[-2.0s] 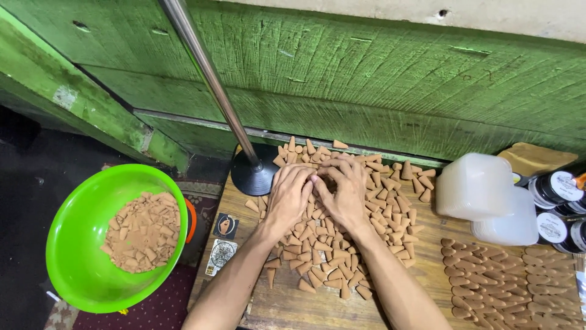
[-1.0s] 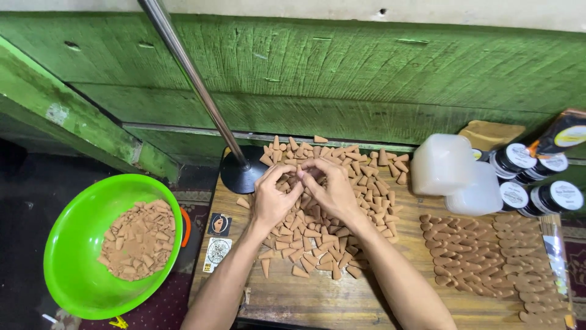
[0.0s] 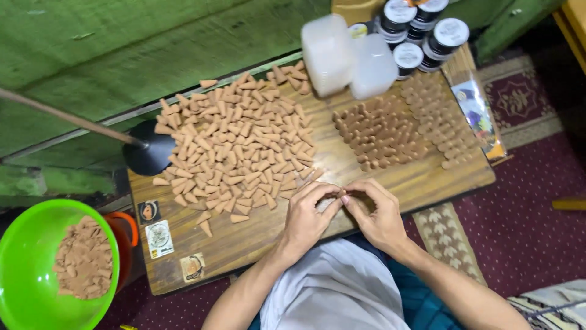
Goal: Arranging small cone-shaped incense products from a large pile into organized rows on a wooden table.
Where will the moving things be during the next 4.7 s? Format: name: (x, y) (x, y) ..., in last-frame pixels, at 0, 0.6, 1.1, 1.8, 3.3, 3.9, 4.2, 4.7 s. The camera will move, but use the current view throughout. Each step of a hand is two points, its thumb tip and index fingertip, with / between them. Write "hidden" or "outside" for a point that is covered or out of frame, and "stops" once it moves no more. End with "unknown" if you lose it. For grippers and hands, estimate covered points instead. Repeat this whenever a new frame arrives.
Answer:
brown incense cone: (342, 192) (379, 191) (379, 190) (412, 174) (425, 161) stops
left hand: (343, 198)/(342, 191) (385, 196)/(380, 192) (386, 209)/(387, 195) (410, 203)/(416, 177) (376, 205)/(387, 188) (268, 196)/(279, 182) (220, 173)/(226, 164) (201, 144)/(194, 131)
right hand: (344, 198)/(343, 190) (386, 197)/(386, 188) (384, 204)/(386, 193) (419, 189)/(423, 174) (384, 189)/(394, 178) (284, 183)/(281, 175) (247, 161)/(245, 154) (203, 145)/(201, 128)

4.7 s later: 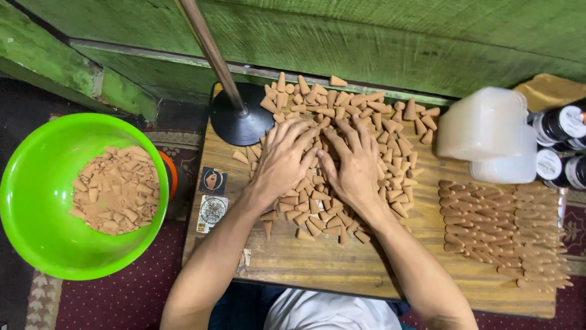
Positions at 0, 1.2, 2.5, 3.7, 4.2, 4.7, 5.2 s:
brown incense cone: hidden hidden (311, 113) (398, 241) (454, 282) (491, 294) (502, 287)
left hand: (315, 149)/(316, 132) (312, 152)/(315, 132) (309, 140)/(303, 120) (407, 255)/(412, 245) (468, 292)/(476, 289) (506, 305)/(512, 304) (514, 306)/(526, 297)
right hand: (320, 152)/(326, 133) (320, 112)/(323, 104) (317, 121)/(317, 114) (402, 254)/(408, 243) (457, 290)/(463, 286) (504, 303)/(510, 301) (509, 295)/(519, 297)

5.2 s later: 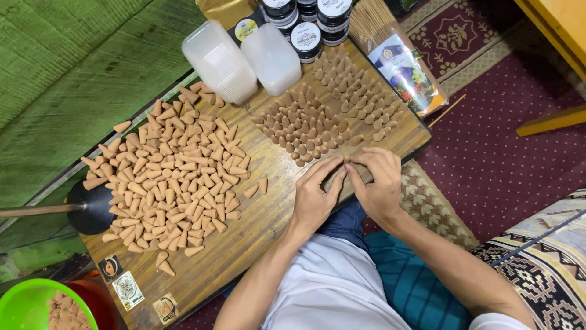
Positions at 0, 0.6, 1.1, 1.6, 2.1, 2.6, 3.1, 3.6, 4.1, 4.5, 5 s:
brown incense cone: (346, 159) (347, 149) (346, 147) stops
left hand: (344, 172)/(344, 159) (345, 171)/(343, 148) (344, 172)/(343, 152) (338, 176)/(339, 157) (263, 218)/(259, 201) (198, 247)/(136, 239) (198, 240)/(130, 232) (195, 245)/(145, 228) (177, 246)/(136, 236) (168, 243)/(148, 238) (158, 247)/(150, 241)
right hand: (347, 163)/(350, 160) (347, 154)/(352, 152) (346, 152)/(350, 149) (343, 159)/(341, 158) (267, 204)/(262, 190) (205, 211)/(206, 164) (194, 216)/(192, 176) (180, 227)/(178, 212) (176, 221)/(177, 215) (183, 207)/(181, 199) (176, 211)/(177, 204)

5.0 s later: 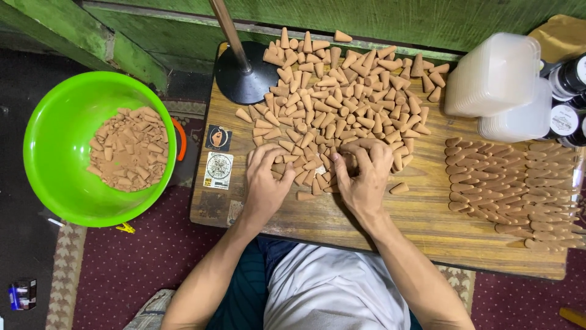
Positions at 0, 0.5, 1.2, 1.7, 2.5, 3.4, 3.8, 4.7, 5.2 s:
brown incense cone: (279, 168) (275, 160) (277, 162) (328, 183) (456, 229) (492, 228) stops
left hand: (288, 165)/(285, 154) (284, 163)/(281, 153) (288, 163)/(278, 153) (337, 191)/(332, 176) (464, 244)/(470, 228) (468, 264)/(496, 233) (470, 265)/(501, 233) (436, 247)/(464, 218) (338, 210)/(307, 156)
right hand: (336, 153)/(343, 149) (332, 160)/(338, 159) (314, 171)/(316, 161) (328, 194)/(333, 183) (459, 233)/(468, 233) (515, 242)/(520, 240) (513, 241)/(521, 237) (452, 231)/(460, 226) (380, 185)/(423, 152)

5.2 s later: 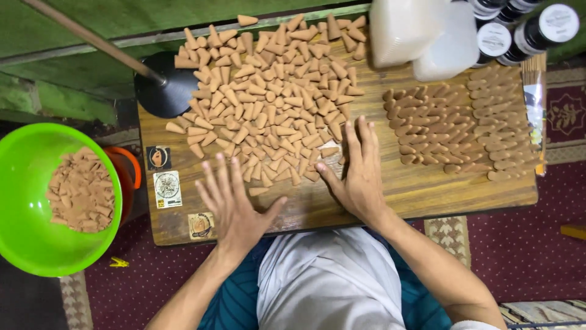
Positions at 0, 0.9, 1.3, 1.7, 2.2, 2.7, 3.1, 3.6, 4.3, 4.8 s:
brown incense cone: hidden hidden hidden hidden hidden (327, 39) (329, 48) (339, 116) (413, 187) (437, 187)
left hand: (287, 200)/(236, 156) (289, 173)/(233, 125) (322, 97)/(318, 63) (321, 72)/(332, 50) (322, 65)/(332, 52) (325, 51)/(328, 48) (325, 49)/(328, 37) (336, 124)/(336, 108) (412, 190)/(417, 186) (439, 191)/(441, 188)
right hand: (318, 164)/(347, 120) (293, 127)/(310, 95) (334, 61)/(339, 51) (338, 52)/(345, 41) (329, 68)/(344, 47) (331, 48)/(330, 36) (335, 56)/(334, 42) (342, 130)/(344, 112) (411, 202)/(416, 185) (430, 201)/(441, 186)

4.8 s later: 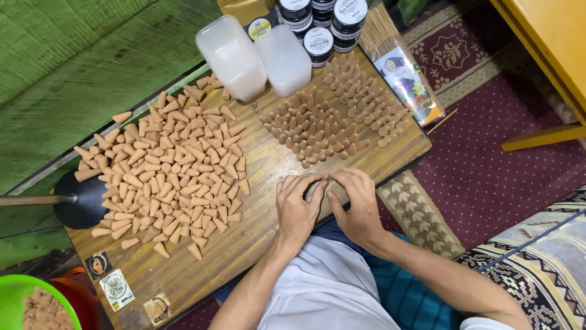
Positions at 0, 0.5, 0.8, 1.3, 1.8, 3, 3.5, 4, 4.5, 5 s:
brown incense cone: (326, 178) (329, 172) (332, 169) (333, 170) (335, 162) stops
left hand: (324, 182)/(323, 179) (328, 192)/(326, 173) (331, 191)/(329, 172) (332, 191)/(332, 175) (332, 189)/(335, 167) (325, 195)/(327, 174) (271, 209)/(272, 183) (178, 148)/(170, 127) (168, 124)/(160, 104) (171, 124)/(160, 110)
right hand: (329, 191)/(329, 175) (334, 193)/(332, 176) (337, 189)/(335, 171) (336, 189)/(336, 174) (337, 186)/(338, 168) (329, 187)/(328, 174) (278, 193)/(271, 183) (189, 137)/(184, 127) (179, 105)/(169, 99) (188, 109)/(186, 102)

